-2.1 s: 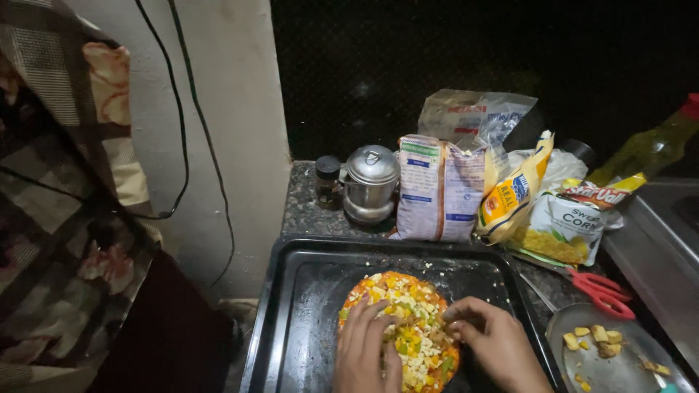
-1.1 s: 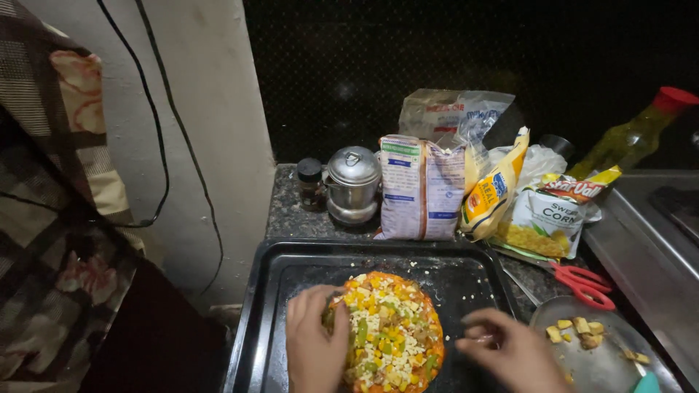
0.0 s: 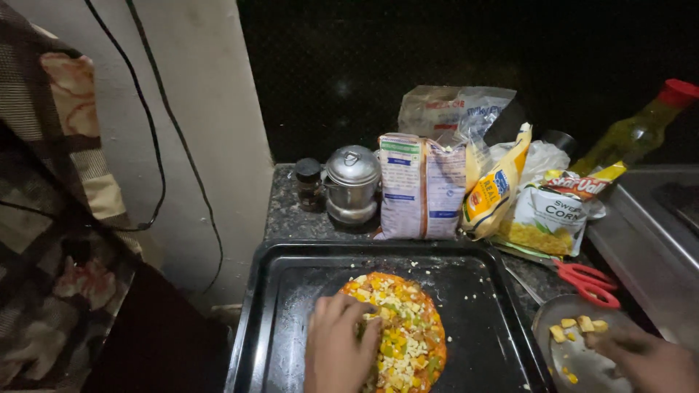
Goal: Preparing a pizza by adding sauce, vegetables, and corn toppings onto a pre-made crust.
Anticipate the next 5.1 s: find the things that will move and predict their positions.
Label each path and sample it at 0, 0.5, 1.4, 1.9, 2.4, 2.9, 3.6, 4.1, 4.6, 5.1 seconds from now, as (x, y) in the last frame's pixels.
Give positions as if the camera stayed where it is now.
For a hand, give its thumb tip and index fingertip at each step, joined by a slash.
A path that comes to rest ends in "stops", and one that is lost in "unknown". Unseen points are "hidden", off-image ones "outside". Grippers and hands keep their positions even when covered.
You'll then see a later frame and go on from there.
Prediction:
small bunch of corn kernels: (570, 376) (570, 376) (570, 376) (570, 376) (570, 376) (570, 376) (570, 376) (556, 358) hidden hidden
small yellow paneer piece: (568, 322) (568, 322) (568, 322) (568, 322) (568, 322) (568, 322) (565, 352) (558, 351) (559, 354) (557, 358)
left hand: (374, 319)/(368, 305) (380, 336)/(376, 323) (388, 368)/(387, 346) (353, 333)/(361, 315) (335, 297)/(332, 281) (377, 293)/(374, 279) (389, 290)/(386, 274) (384, 289)/(381, 276) (384, 291)/(382, 279) (370, 293)/(369, 279)
right hand: (594, 340)/(598, 341) (417, 339)/(419, 320) (403, 321)/(410, 307) (414, 302)/(411, 290) (566, 323)/(557, 315) (593, 348)/(592, 333) (587, 355)/(580, 341) (560, 359)/(562, 346) (557, 359)/(563, 345) (558, 365)/(567, 350)

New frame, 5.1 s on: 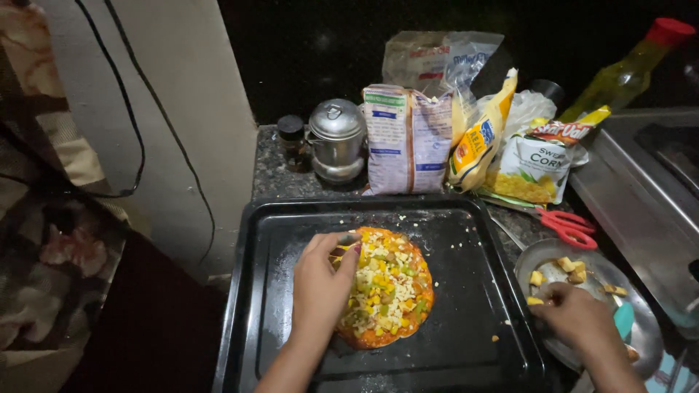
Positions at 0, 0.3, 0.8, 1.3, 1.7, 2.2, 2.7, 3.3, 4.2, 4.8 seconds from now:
small bunch of corn kernels: hidden hidden hidden (409, 273) (388, 261) hidden hidden hidden hidden hidden
left hand: (353, 248)/(352, 236) (346, 250)/(345, 238) (330, 248)/(329, 237) (288, 247)/(306, 237) (295, 256)/(313, 239) (291, 241)/(317, 230) (283, 238)/(308, 222) (274, 248)/(300, 231) (289, 223)/(318, 215) (291, 223)/(318, 216)
right hand: (537, 310)/(545, 297) (540, 307)/(547, 298) (540, 301)/(557, 296) (419, 274)/(417, 267) (400, 263)/(398, 259) (377, 231)/(371, 223) (343, 232)/(335, 222) (334, 219)/(334, 218) (399, 226)/(392, 215) (437, 262)/(423, 248)

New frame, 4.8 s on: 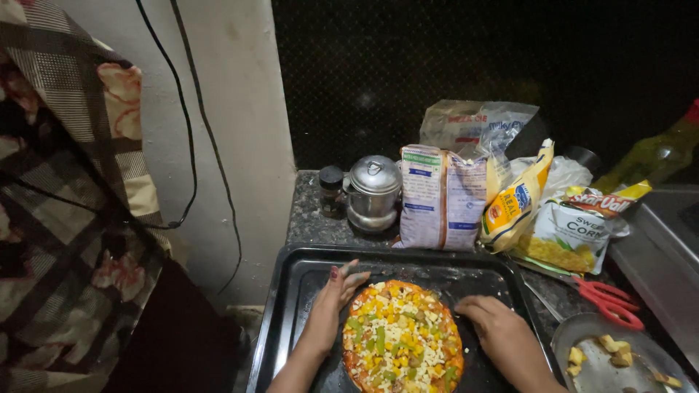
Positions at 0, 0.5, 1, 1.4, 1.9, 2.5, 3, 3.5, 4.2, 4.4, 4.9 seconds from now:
left hand: (331, 269)/(355, 262) (336, 269)/(357, 263) (342, 274)/(358, 266) (363, 291)/(360, 272) (374, 294)/(366, 274) (386, 298)/(371, 274) (390, 301)/(374, 277) (394, 301)/(379, 276) (360, 284)/(365, 275) (322, 274)/(354, 269) (341, 306)/(354, 290)
right hand: (474, 322)/(460, 306) (427, 315)/(424, 300) (434, 325)/(423, 304) (476, 323)/(473, 308) (484, 321)/(478, 312) (478, 320)/(475, 314) (481, 321)/(479, 314) (483, 323)/(483, 316) (492, 331)/(481, 333) (509, 319)/(497, 304) (525, 326)/(516, 313)

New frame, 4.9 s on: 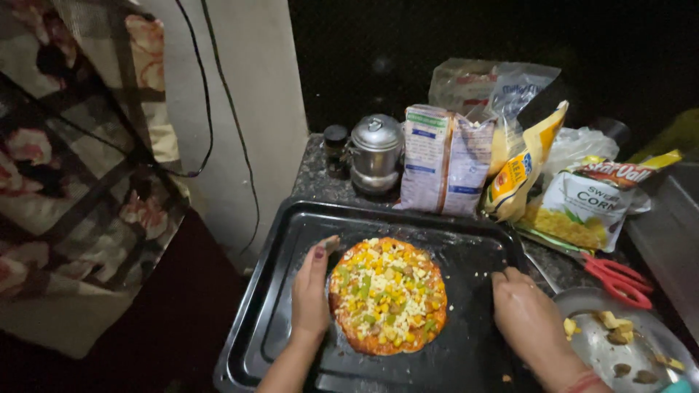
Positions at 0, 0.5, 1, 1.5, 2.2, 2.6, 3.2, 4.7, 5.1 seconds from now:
left hand: (315, 250)/(335, 242) (332, 255)/(338, 247) (331, 254)/(337, 246) (331, 254)/(337, 246) (321, 252)/(332, 244) (302, 248)/(325, 240) (347, 272)/(334, 248) (324, 258)/(329, 248) (346, 267)/(345, 252)
right hand: (505, 294)/(499, 281) (515, 334)/(499, 295) (511, 352)/(508, 321) (512, 379)/(512, 346) (475, 274)/(477, 263) (450, 316)/(449, 302) (409, 279)/(404, 269) (377, 277)/(372, 271) (390, 273)/(386, 263)

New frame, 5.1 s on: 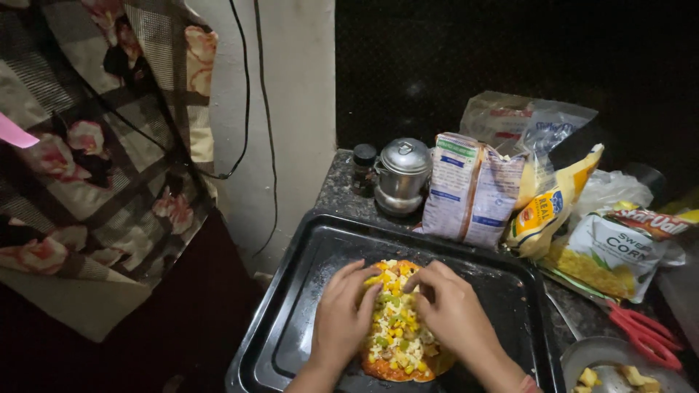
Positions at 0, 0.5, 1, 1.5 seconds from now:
left hand: (374, 286)/(374, 271) (412, 287)/(400, 276) (409, 282)/(400, 273) (393, 256)/(389, 250)
right hand: (418, 297)/(414, 286) (440, 304)/(431, 289) (452, 303)/(441, 286) (440, 289)/(438, 271)

